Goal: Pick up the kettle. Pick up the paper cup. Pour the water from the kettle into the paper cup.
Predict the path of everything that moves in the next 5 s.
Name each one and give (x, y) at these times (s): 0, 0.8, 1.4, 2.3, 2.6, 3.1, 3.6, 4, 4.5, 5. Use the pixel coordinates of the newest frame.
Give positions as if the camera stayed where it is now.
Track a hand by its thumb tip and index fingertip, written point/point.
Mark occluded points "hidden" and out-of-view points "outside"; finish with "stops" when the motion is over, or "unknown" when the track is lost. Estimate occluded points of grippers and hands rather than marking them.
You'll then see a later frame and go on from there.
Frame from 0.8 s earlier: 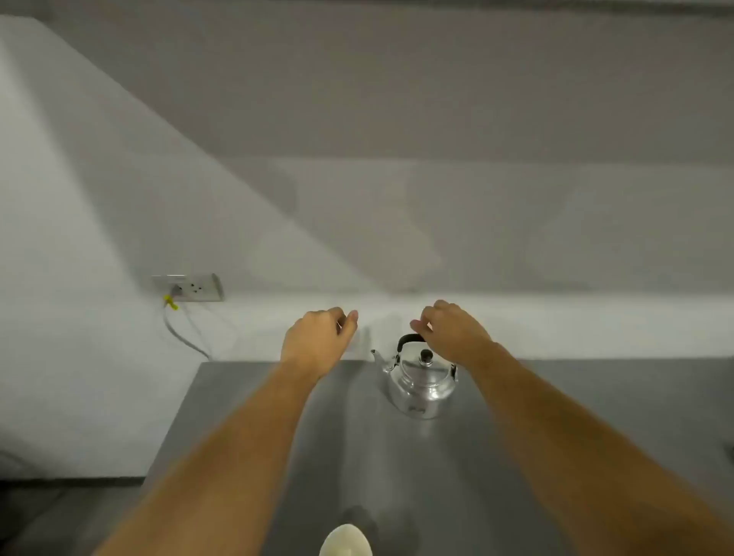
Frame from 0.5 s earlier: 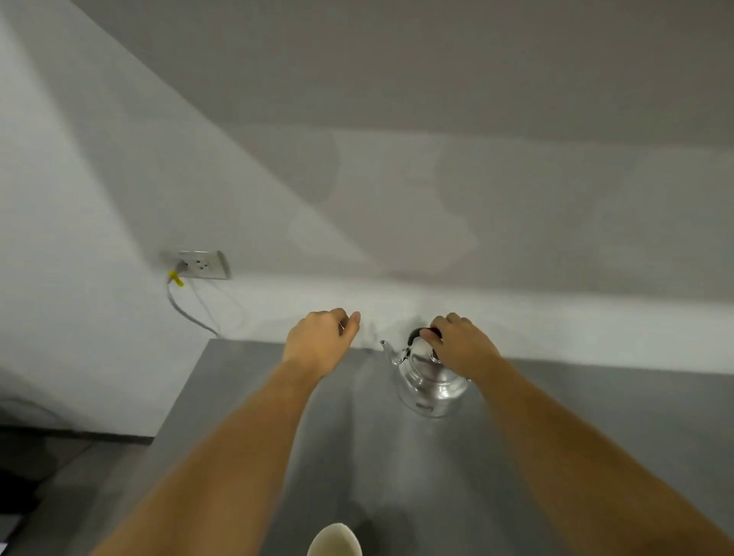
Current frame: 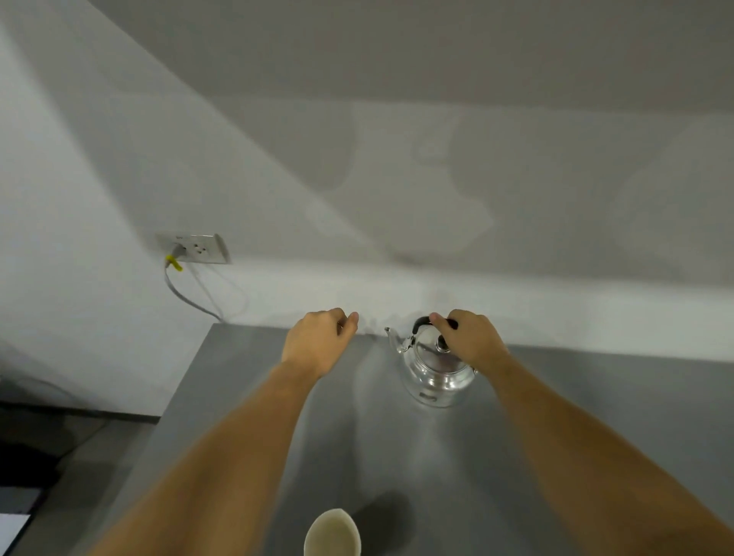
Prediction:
silver metal kettle with black handle: (437, 367) (444, 468) outside outside outside outside outside stops
left hand: (352, 313)/(342, 335) (292, 446)/(287, 474) outside/(328, 531) outside/(340, 523) stops
right hand: (434, 313)/(451, 339) (429, 400)/(461, 430) (414, 504)/(468, 546) (365, 524)/(419, 552) (360, 523)/(413, 552) (345, 528)/(389, 546) (347, 532)/outside (342, 530)/(389, 552) (342, 530)/(386, 554) (342, 527)/(383, 552)

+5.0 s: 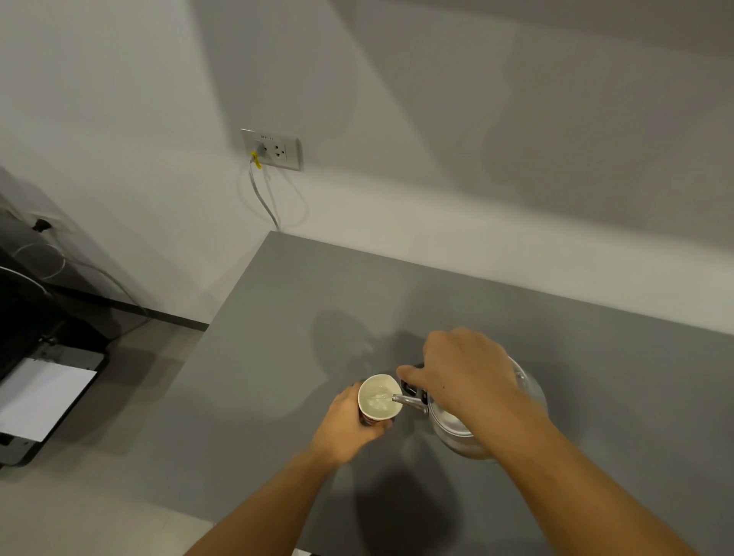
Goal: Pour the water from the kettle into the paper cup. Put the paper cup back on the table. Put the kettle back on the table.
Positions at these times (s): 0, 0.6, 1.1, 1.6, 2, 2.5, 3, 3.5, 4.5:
silver metal kettle with black handle: (479, 412) (481, 410) (483, 410) (484, 411) (475, 419) (486, 424) (495, 429) (505, 392) (481, 275)
left hand: (392, 422)/(380, 385) (393, 423)/(381, 385) (393, 421)/(381, 385) (393, 422)/(382, 383) (391, 424)/(382, 385) (393, 428)/(380, 390) (396, 400)/(384, 392) (361, 332)/(362, 352) (401, 249)/(394, 263)
right hand: (404, 361)/(440, 375) (403, 360)/(439, 373) (407, 359)/(441, 372) (408, 360)/(443, 374) (419, 355)/(461, 375) (446, 365)/(504, 395) (461, 372)/(513, 404) (499, 320)/(539, 362) (497, 232)/(504, 247)

